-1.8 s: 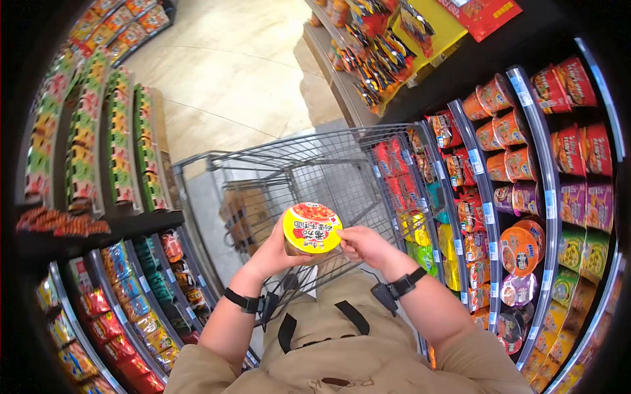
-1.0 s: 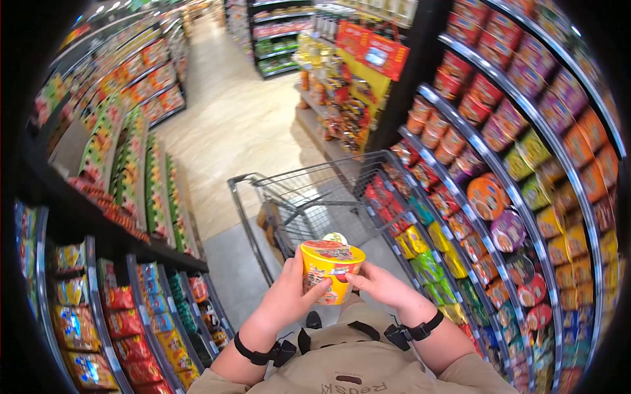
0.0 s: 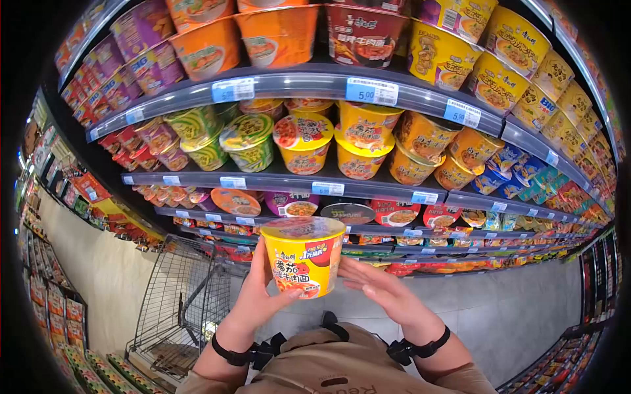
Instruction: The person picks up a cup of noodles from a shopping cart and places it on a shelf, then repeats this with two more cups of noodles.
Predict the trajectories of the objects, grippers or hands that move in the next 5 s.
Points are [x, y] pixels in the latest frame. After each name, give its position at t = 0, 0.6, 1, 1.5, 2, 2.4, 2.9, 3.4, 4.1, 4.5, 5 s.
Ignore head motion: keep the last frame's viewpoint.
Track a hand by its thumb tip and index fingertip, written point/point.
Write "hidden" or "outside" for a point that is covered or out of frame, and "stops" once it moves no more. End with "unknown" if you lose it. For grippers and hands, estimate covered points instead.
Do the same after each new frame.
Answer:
yellow noodle cup: [303, 257] [285, 147] [298, 140] [302, 145] [303, 124] stops
left hand: [301, 292]/[267, 233] [285, 184]/[251, 131] [294, 147]/[275, 109] [297, 142]/[280, 115] [259, 182]/[222, 140] [214, 264]/[208, 256] [154, 346]/[149, 346] outside outside [171, 353]/[170, 351] [210, 339]/[211, 343]
right hand: [362, 287]/[344, 258] [330, 190]/[327, 143] [324, 151]/[332, 114] [358, 172]/[360, 130] [377, 226]/[366, 192] [350, 268]/[346, 271] [279, 307]/[279, 311] [181, 376]/[185, 377] [162, 358]/[165, 358] [171, 314]/[174, 315] [216, 319]/[220, 318]

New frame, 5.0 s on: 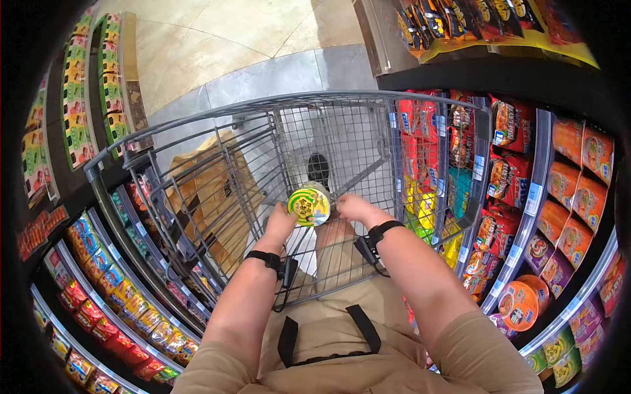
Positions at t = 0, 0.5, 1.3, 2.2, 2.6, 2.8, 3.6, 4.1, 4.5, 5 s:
green noodle cup: [310, 206] [314, 208] [324, 201] [309, 238] [266, 382] outside outside outside outside outside
left hand: [296, 213]/[282, 203] [307, 226]/[301, 214] [317, 213]/[305, 201] [302, 260]/[287, 222] [271, 388]/[223, 353] outside outside outside outside outside
right hand: [336, 207]/[336, 202] [328, 208]/[336, 205] [329, 210]/[336, 195] [329, 228]/[342, 237] [318, 374]/[319, 381] outside outside outside outside outside

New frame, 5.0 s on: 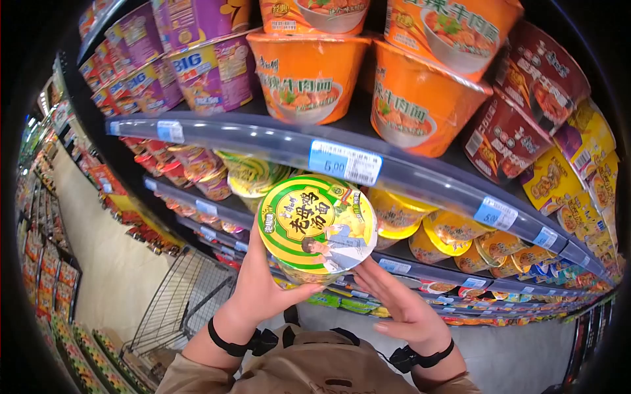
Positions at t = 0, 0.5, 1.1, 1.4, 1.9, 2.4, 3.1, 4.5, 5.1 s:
green noodle cup: [315, 229] [321, 202] [318, 184] stops
green noodle cup: [253, 170] [253, 170] [253, 170] [253, 170] [253, 170] [253, 170] [253, 170] [234, 193] [271, 317]
left hand: [316, 288]/[269, 212] [318, 226]/[299, 176] [312, 212]/[287, 167] [295, 245]/[273, 202] [280, 342]/[275, 348] [277, 353]/[271, 355] [193, 246]/[194, 244] [203, 229]/[198, 180] [249, 357]/[227, 309]
right hand: [373, 332]/[364, 260] [353, 271]/[355, 209] [372, 298]/[357, 248] [413, 334]/[400, 302] [412, 344]/[412, 354] [418, 342]/[418, 353] [317, 293]/[307, 278] [252, 268]/[236, 239] [301, 315]/[304, 327]

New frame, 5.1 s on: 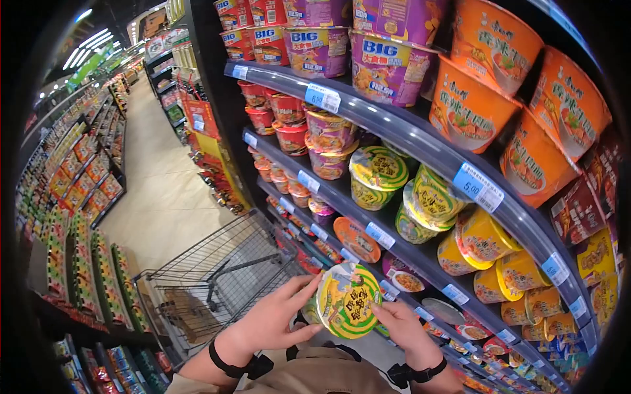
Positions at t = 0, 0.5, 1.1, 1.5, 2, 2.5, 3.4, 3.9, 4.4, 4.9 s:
green noodle cup: [345, 300] [320, 343] [193, 356] [151, 354] [166, 325] [217, 302] [232, 303] [236, 308] [233, 311] [239, 312]
left hand: [319, 330]/[320, 278] [299, 345]/[281, 344] [177, 362]/[170, 363] [139, 358]/[137, 360] [153, 330]/[153, 335] [208, 308]/[208, 313] [221, 308]/[228, 319] [233, 312]/[233, 318] [234, 320]/[226, 319] [234, 319]/[232, 322]
right hand: [372, 308]/[367, 320] [344, 350]/[351, 361] [215, 365]/[227, 369] [164, 357]/[173, 362] [178, 326]/[186, 330] [225, 300]/[230, 301] [231, 294]/[242, 300] [238, 302]/[243, 304] [235, 306]/[239, 306] [246, 308]/[249, 307]

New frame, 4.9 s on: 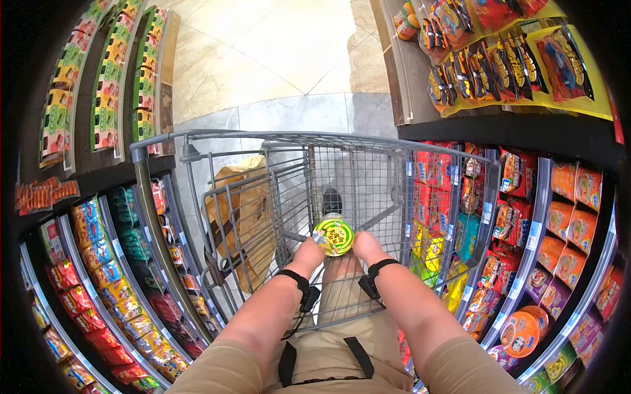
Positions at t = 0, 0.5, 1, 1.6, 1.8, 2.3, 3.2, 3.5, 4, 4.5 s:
left hand: [322, 247]/[311, 242] [328, 247]/[320, 244] [230, 351]/[234, 337] outside outside outside unknown
right hand: [350, 242]/[353, 242] [366, 236]/[369, 232] [409, 318]/[405, 312] [407, 384]/[401, 386] [418, 388]/[408, 390] outside outside outside outside outside

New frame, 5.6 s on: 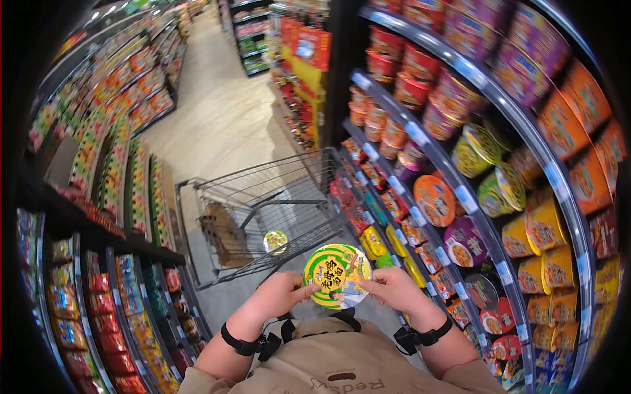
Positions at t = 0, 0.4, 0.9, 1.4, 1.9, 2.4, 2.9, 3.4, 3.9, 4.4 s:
green noodle cup: [337, 277] [238, 299] [218, 283] [236, 239] [268, 234] stops
left hand: [318, 290]/[310, 295] [218, 294]/[217, 293] [203, 283]/[200, 287] [222, 243]/[218, 247] [258, 233]/[254, 235] [259, 239]/[256, 240] [252, 234]/[250, 232] [206, 249]/[205, 238] [212, 278]/[213, 269] [285, 275]/[285, 267]
right hand: [360, 284]/[368, 295] [255, 296]/[269, 307] [236, 277]/[245, 281] [251, 232]/[258, 236] [276, 238]/[281, 242] [279, 240]/[284, 243] [289, 224]/[290, 227] [305, 237]/[305, 239] [343, 289]/[339, 289] [408, 323]/[403, 321]

